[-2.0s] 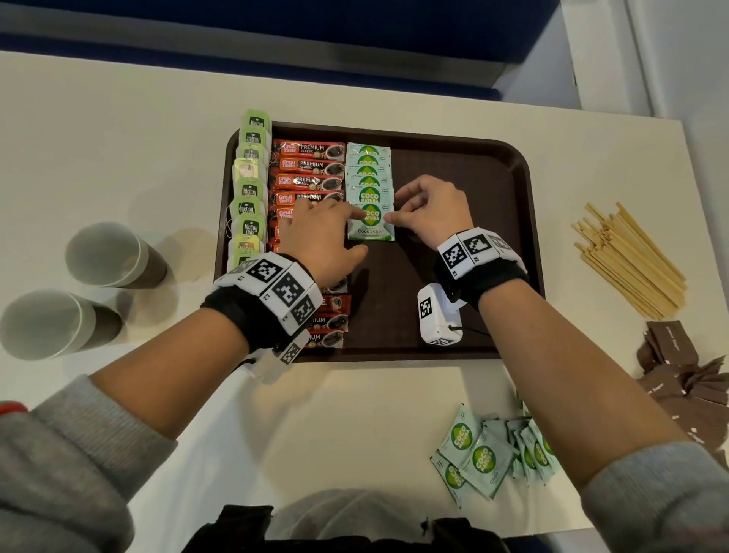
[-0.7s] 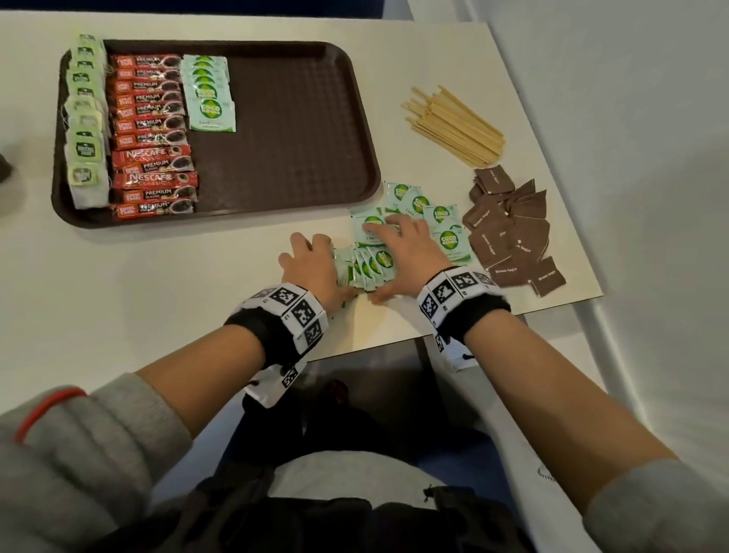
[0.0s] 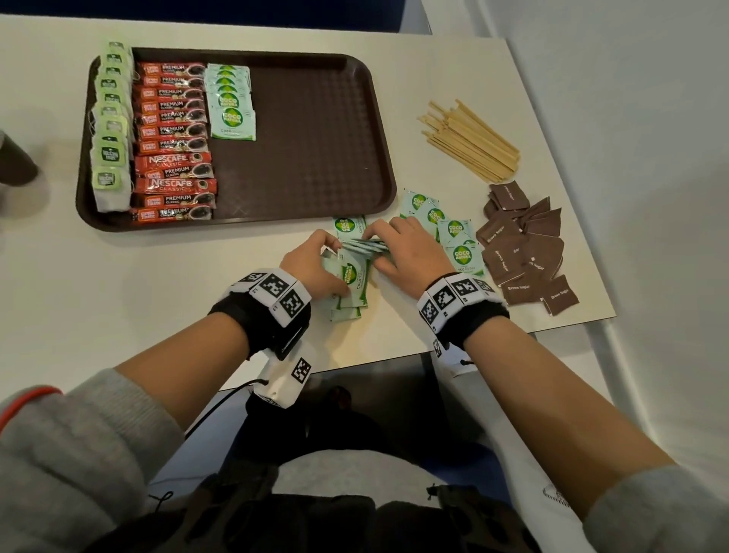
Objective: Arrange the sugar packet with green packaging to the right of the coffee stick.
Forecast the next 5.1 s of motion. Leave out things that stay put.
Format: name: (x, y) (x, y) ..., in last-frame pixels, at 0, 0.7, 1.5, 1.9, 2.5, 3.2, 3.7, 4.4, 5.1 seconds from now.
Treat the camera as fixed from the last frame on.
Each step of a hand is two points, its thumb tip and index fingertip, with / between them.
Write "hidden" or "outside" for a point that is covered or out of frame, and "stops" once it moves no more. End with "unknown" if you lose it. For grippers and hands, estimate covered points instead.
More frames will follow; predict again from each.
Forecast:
bunch of green sugar packets: (354, 265) (268, 191) (172, 141) (149, 127) (157, 112) (161, 111) (138, 104) stops
green sugar packet: hidden hidden hidden hidden (85, 7) (130, 11) (174, 64) (180, 73) (150, 40)
left hand: (352, 289)/(338, 252) (285, 205)/(258, 175) (189, 116)/(206, 115) (183, 101)/(196, 116) (199, 118)/(199, 103) (207, 123)/(202, 102) (178, 101)/(165, 97) stops
right hand: (374, 253)/(368, 236) (289, 195)/(281, 166) (211, 151)/(197, 122) (186, 131)/(182, 109) (210, 107)/(217, 94) (221, 96)/(227, 95) (244, 116)/(253, 126) (249, 123)/(257, 115) (223, 91)/(241, 100)

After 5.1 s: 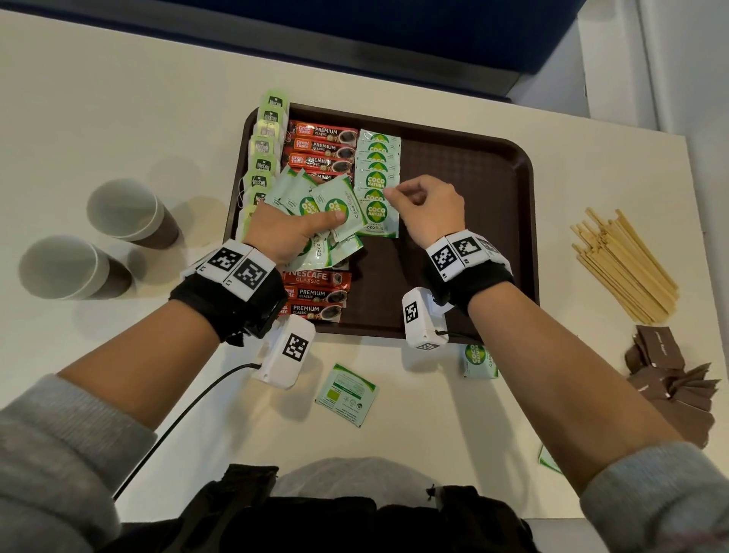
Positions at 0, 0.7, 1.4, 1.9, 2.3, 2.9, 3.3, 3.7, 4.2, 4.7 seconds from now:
bunch of green sugar packets: (316, 217) (316, 220) (299, 217) (302, 217) (309, 219) (336, 238) (335, 235) (328, 238) (317, 231) (317, 231)
green sugar packet: hidden (359, 200) (376, 232) (375, 229) (374, 230) (376, 211) stops
green sugar packet: hidden hidden hidden hidden hidden (350, 226) (384, 207) (371, 228) (384, 249) (377, 244)
left hand: (348, 210)/(332, 190) (348, 214)/(338, 194) (328, 209)/(311, 186) (332, 209)/(318, 191) (341, 216)/(323, 195) (365, 228)/(361, 206) (354, 211)/(355, 204) (346, 224)/(342, 209) (336, 214)/(331, 209) (336, 214)/(332, 209)
right hand: (383, 185)/(394, 190) (347, 209)/(361, 177) (385, 231)/(392, 220) (383, 228)/(398, 214) (384, 218)/(399, 208) (339, 212)/(360, 195) (379, 188)/(378, 160) (371, 208)/(380, 209) (388, 241)/(397, 227) (384, 239)/(398, 226)

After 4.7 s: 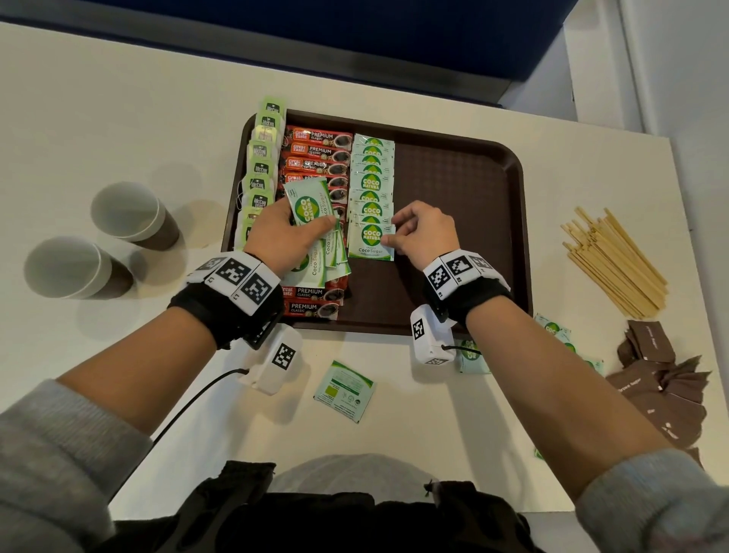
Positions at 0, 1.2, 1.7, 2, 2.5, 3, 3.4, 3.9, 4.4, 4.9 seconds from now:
bunch of green sugar packets: (314, 230) (326, 255) (314, 248) (315, 249) (315, 250) (326, 255) (331, 259) (323, 264) (313, 254) (314, 254)
green sugar packet: (371, 238) (370, 221) stops
green sugar packet: hidden (364, 225) (379, 254) (372, 256) stops
green sugar packet: hidden hidden hidden hidden hidden hidden (340, 235) (364, 226) (376, 266) (371, 265)
left hand: (333, 214)/(328, 209) (351, 229)/(340, 222) (335, 217)/(330, 211) (336, 217)/(330, 210) (339, 217)/(331, 211) (349, 236)/(342, 212) (360, 248)/(345, 208) (347, 235)/(340, 229) (327, 223)/(317, 196) (327, 221)/(317, 198)
right hand: (379, 238)/(393, 226) (364, 218)/(372, 199) (384, 261)/(390, 237) (376, 261)/(390, 235) (375, 261)/(393, 237) (363, 219)/(377, 222) (346, 238)/(350, 218) (372, 213)/(378, 212) (387, 258)/(392, 255) (383, 261)/(391, 252)

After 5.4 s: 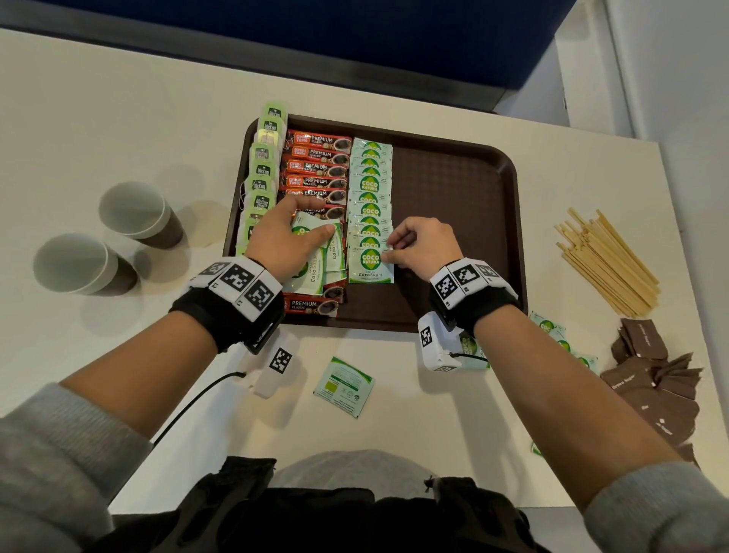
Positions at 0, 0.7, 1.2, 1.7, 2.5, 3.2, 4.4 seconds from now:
bunch of green sugar packets: (317, 253) (326, 260) (321, 258) (317, 256) (317, 257) (325, 268) (315, 281)
green sugar packet: (370, 263) (370, 243) stops
green sugar packet: hidden (345, 241) (359, 229) (374, 262) (370, 277) (370, 269) (370, 269)
left hand: (331, 224)/(322, 203) (348, 239)/(336, 200) (343, 238)/(337, 221) (337, 241)/(329, 227) (337, 240)/(330, 225) (358, 259)/(347, 240) (345, 255)/(339, 244)
right hand: (380, 256)/(389, 246) (346, 235)/(351, 225) (365, 225)/(374, 216) (380, 259)/(386, 249) (378, 278)/(389, 262) (355, 231)/(370, 237) (385, 275)/(382, 269)

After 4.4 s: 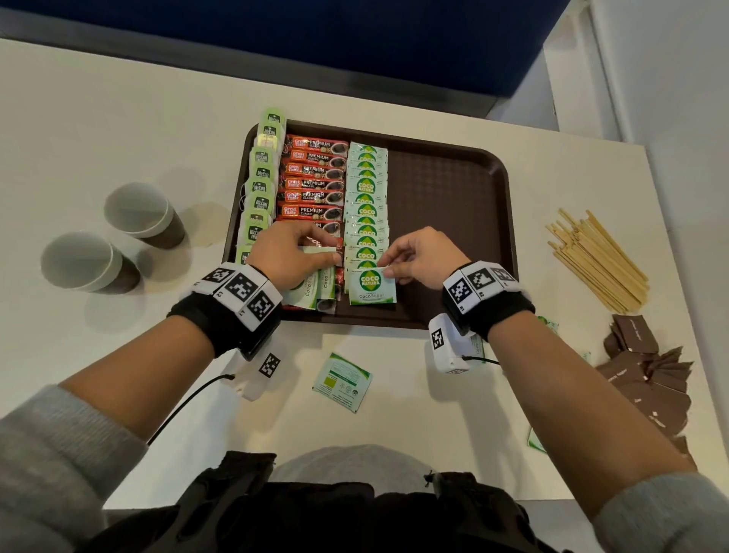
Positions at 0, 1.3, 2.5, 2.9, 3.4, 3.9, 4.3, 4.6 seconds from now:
bunch of green sugar packets: (313, 278) (320, 284) (313, 295) (317, 293) hidden hidden hidden hidden
green sugar packet: hidden (340, 264) (366, 296) stops
green sugar packet: hidden hidden hidden hidden (342, 250) (357, 167) (372, 132) (372, 138)
left hand: (343, 253)/(337, 242) (357, 271)/(343, 223) (351, 267)/(348, 250) (353, 260)/(346, 246) (349, 212)/(341, 196) (357, 173)/(354, 169) (356, 136)/(347, 120) (362, 143)/(358, 132)
right hand: (382, 273)/(378, 266) (344, 253)/(350, 244) (381, 296)/(380, 279) (377, 286)/(381, 277) (347, 249)/(354, 237) (357, 174)/(365, 163) (379, 130)/(382, 128) (380, 138)/(388, 135)

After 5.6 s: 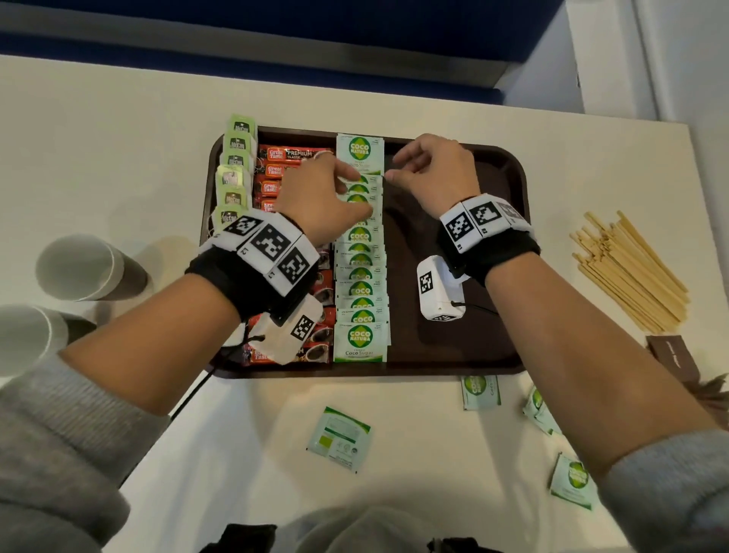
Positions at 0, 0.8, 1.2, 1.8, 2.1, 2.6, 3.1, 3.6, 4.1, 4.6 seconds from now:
green sugar packet: (339, 439) (367, 427) (378, 438) (460, 413) (498, 394) (552, 401) hidden hidden hidden hidden
green sugar packet: (480, 390) (478, 392) (480, 395) (497, 410) (557, 379) hidden hidden hidden hidden hidden
bunch of green sugar packets: (541, 410) (541, 410) (541, 410) (541, 410) (541, 410) (622, 443) (610, 440) (605, 437) (593, 431) (450, 350)
left hand: (373, 205)/(358, 179) (360, 464)/(376, 409) (384, 454)/(387, 415) (464, 390)/(462, 376) (494, 371)/(502, 358) (570, 402)/(562, 364) (560, 442)/(544, 376) (558, 441)/(544, 385) (554, 396)/(542, 371) (427, 330)/(409, 301)
right hand: (387, 172)/(397, 162) (462, 394)/(504, 396) (471, 417)/(501, 397) (495, 426)/(522, 430) (567, 394)/(565, 396) (602, 455)/(616, 385) (581, 449)/(595, 392) (573, 440)/(582, 399) (573, 395)/(584, 375) (463, 324)/(465, 306)

